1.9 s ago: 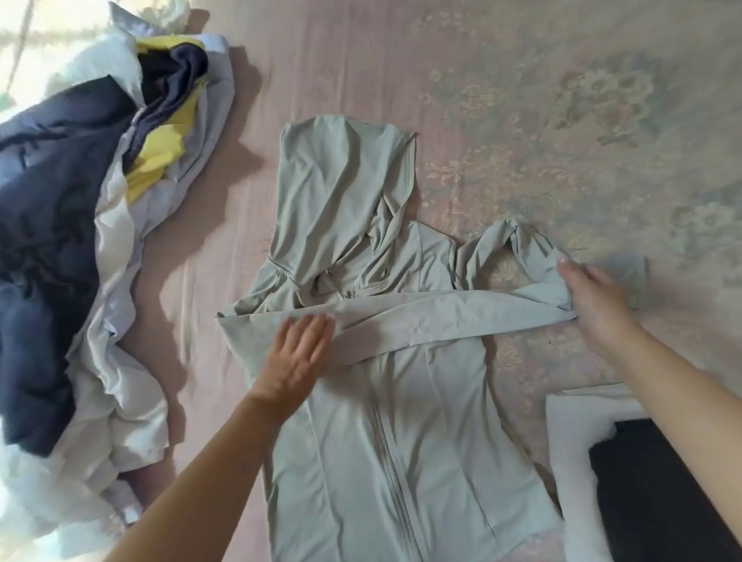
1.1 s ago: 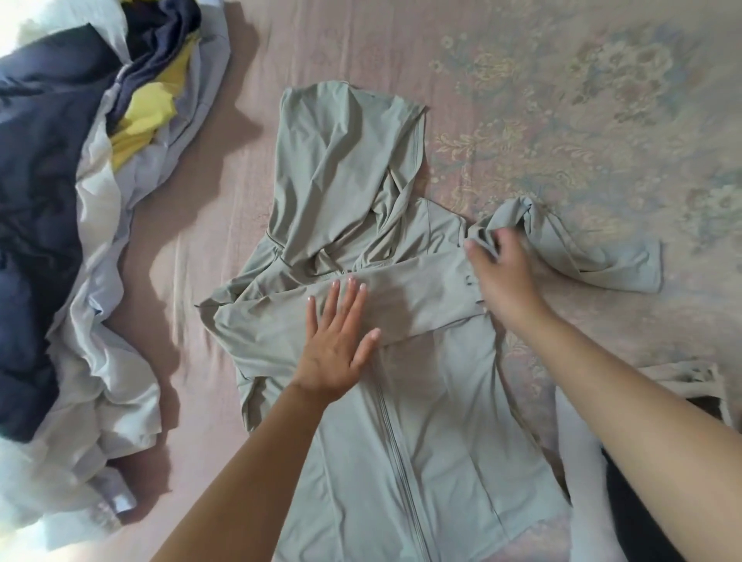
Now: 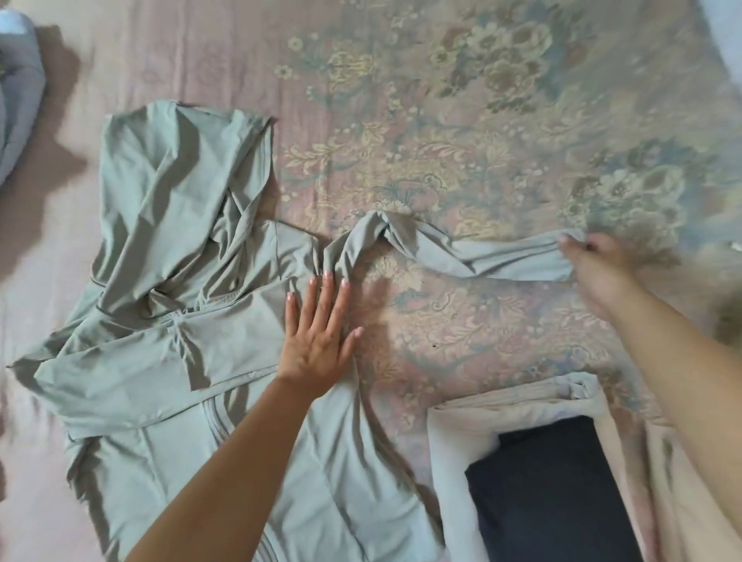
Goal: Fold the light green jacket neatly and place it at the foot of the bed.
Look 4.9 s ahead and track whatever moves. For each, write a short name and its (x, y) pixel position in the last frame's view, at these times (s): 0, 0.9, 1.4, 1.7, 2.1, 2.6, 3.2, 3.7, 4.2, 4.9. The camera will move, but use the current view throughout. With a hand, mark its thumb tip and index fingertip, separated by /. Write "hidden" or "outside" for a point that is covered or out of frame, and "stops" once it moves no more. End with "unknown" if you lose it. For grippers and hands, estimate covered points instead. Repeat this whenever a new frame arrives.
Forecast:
light green hooded jacket: (215, 388) (242, 372) (243, 366) (252, 356) (263, 351) (255, 354) (245, 360) (80, 401) (175, 390) (219, 374)
left hand: (357, 326)/(340, 287) (403, 302)/(370, 254) (379, 280)/(356, 242) (383, 271)/(366, 235) (400, 264)/(385, 248) (424, 255)/(431, 222) (449, 281)/(437, 241) unknown
right hand: (565, 235)/(567, 245) outside outside (725, 174)/(726, 159) outside (670, 212)/(699, 202) (649, 174)/(635, 161) outside (71, 373)/(81, 366) (223, 245)/(231, 231)

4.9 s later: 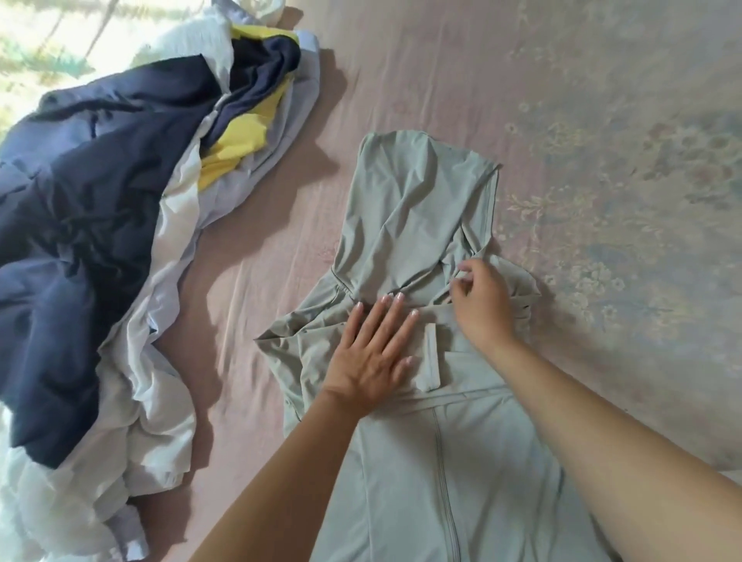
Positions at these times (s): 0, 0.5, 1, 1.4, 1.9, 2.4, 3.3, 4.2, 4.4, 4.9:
light green hooded jacket: (431, 388) (435, 372) (433, 397) (435, 444) (430, 449) (424, 287) (422, 292) (469, 285) stops
left hand: (404, 353)/(402, 316) (406, 348)/(410, 305) (403, 342)/(398, 307) (372, 395)/(411, 360) (329, 295)/(303, 277) (325, 114)/(313, 89) (325, 386)/(311, 379) (566, 366)/(549, 351) (536, 341)/(527, 318) (436, 149)/(401, 123)
right hand: (458, 268)/(461, 257) (438, 162)/(455, 155) (450, 295)/(465, 303) (452, 445)/(458, 429) (461, 291)/(465, 266) (499, 123)/(510, 88) (311, 497)/(336, 409) (567, 415)/(566, 429) (579, 421)/(582, 436) (512, 250)/(519, 226)

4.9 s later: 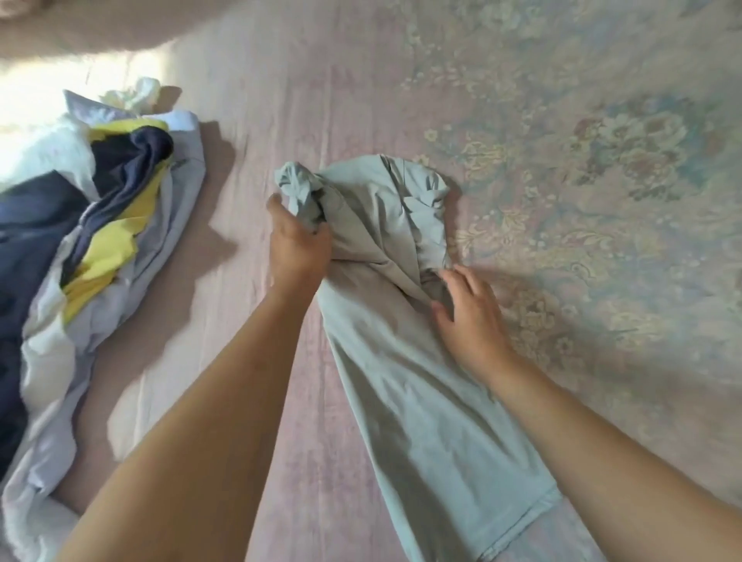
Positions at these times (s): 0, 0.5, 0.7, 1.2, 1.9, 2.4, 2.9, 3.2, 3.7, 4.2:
light green hooded jacket: (400, 348) (404, 334) (399, 336) (410, 322) (411, 318) (408, 316) (432, 395) (431, 395) (403, 336) (394, 365)
left hand: (326, 213)/(286, 191) (360, 166)/(367, 142) (369, 188)/(415, 158) (411, 151)/(419, 138) (403, 240)/(394, 202) (351, 204)/(344, 189) (350, 370)/(366, 360) (378, 317)/(346, 296) (350, 327)/(340, 299) (324, 380)/(330, 380)
right hand: (437, 301)/(443, 271) (431, 235)/(438, 239) (410, 257)/(433, 267) (463, 273)/(473, 289) (414, 197)/(432, 197) (432, 197)/(430, 173) (491, 311)/(472, 311) (422, 301)/(418, 282) (462, 314)/(439, 285) (452, 402)/(451, 385)

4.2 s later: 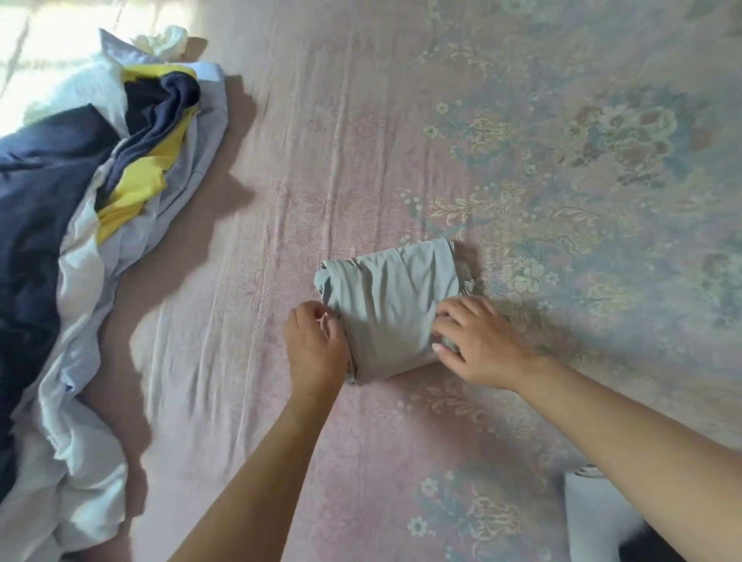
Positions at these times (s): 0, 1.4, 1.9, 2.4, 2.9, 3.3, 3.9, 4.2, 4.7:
light green hooded jacket: (392, 311) (392, 304) (391, 308) (390, 310) (388, 297) (438, 410) outside outside outside
left hand: (328, 316)/(334, 318) (344, 336)/(345, 365) (336, 360)/(336, 362) (384, 327)/(370, 283) (348, 354)/(367, 315) (356, 436)/(426, 419) outside outside outside
right hand: (440, 348)/(441, 333) (459, 326)/(456, 337) (470, 325)/(474, 325) (401, 332)/(418, 273) (426, 316)/(404, 281) (479, 459)/(461, 411) outside outside outside

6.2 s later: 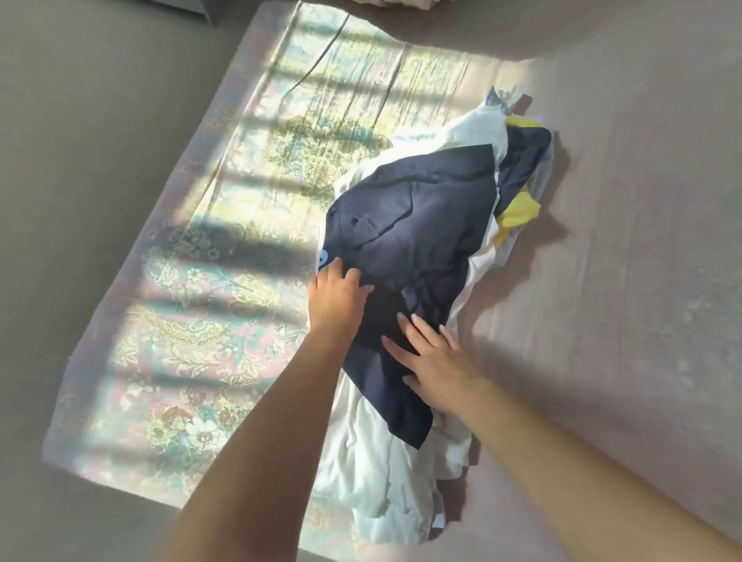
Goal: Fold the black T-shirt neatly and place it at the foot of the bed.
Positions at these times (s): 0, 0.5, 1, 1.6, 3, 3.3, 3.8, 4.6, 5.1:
black printed T-shirt: (406, 261) (411, 271) outside hidden hidden hidden hidden hidden hidden
left hand: (365, 290)/(351, 270) (428, 338)/(417, 345) unknown
right hand: (410, 364)/(390, 325) (435, 306)/(429, 305) outside unknown

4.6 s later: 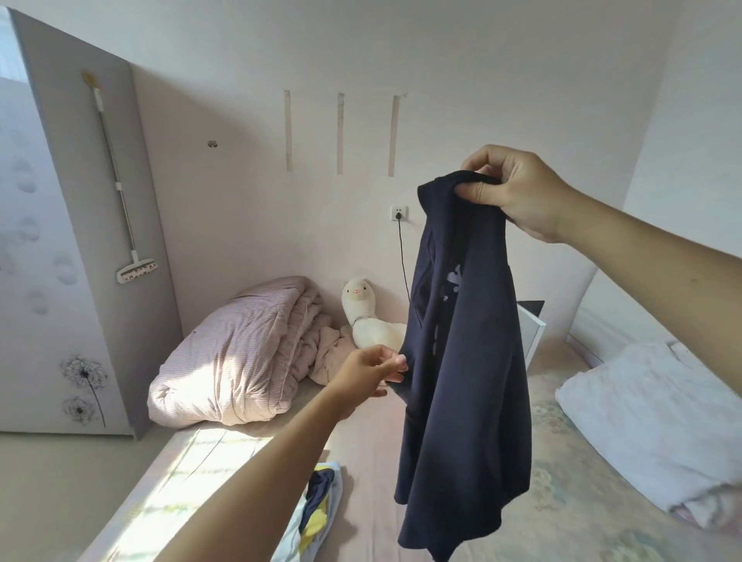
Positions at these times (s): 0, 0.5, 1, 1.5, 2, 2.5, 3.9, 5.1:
black printed T-shirt: (466, 365) (521, 354) (472, 361) (504, 378) (437, 361) (442, 370) (464, 387) (536, 550)
left hand: (405, 357)/(402, 362) (376, 322)/(380, 324) (380, 199)/(392, 202) (350, 175)/(365, 176) (314, 246)/(303, 242) (325, 254)/(317, 253) (346, 274)/(349, 254) (362, 307)/(351, 336)
right hand: (456, 190)/(461, 181) (570, 193)/(582, 175) (593, 323)/(570, 305) (624, 277)/(594, 265) (592, 278)/(583, 243) (559, 248)/(577, 245) (624, 218)/(609, 215) outside/(739, 370)

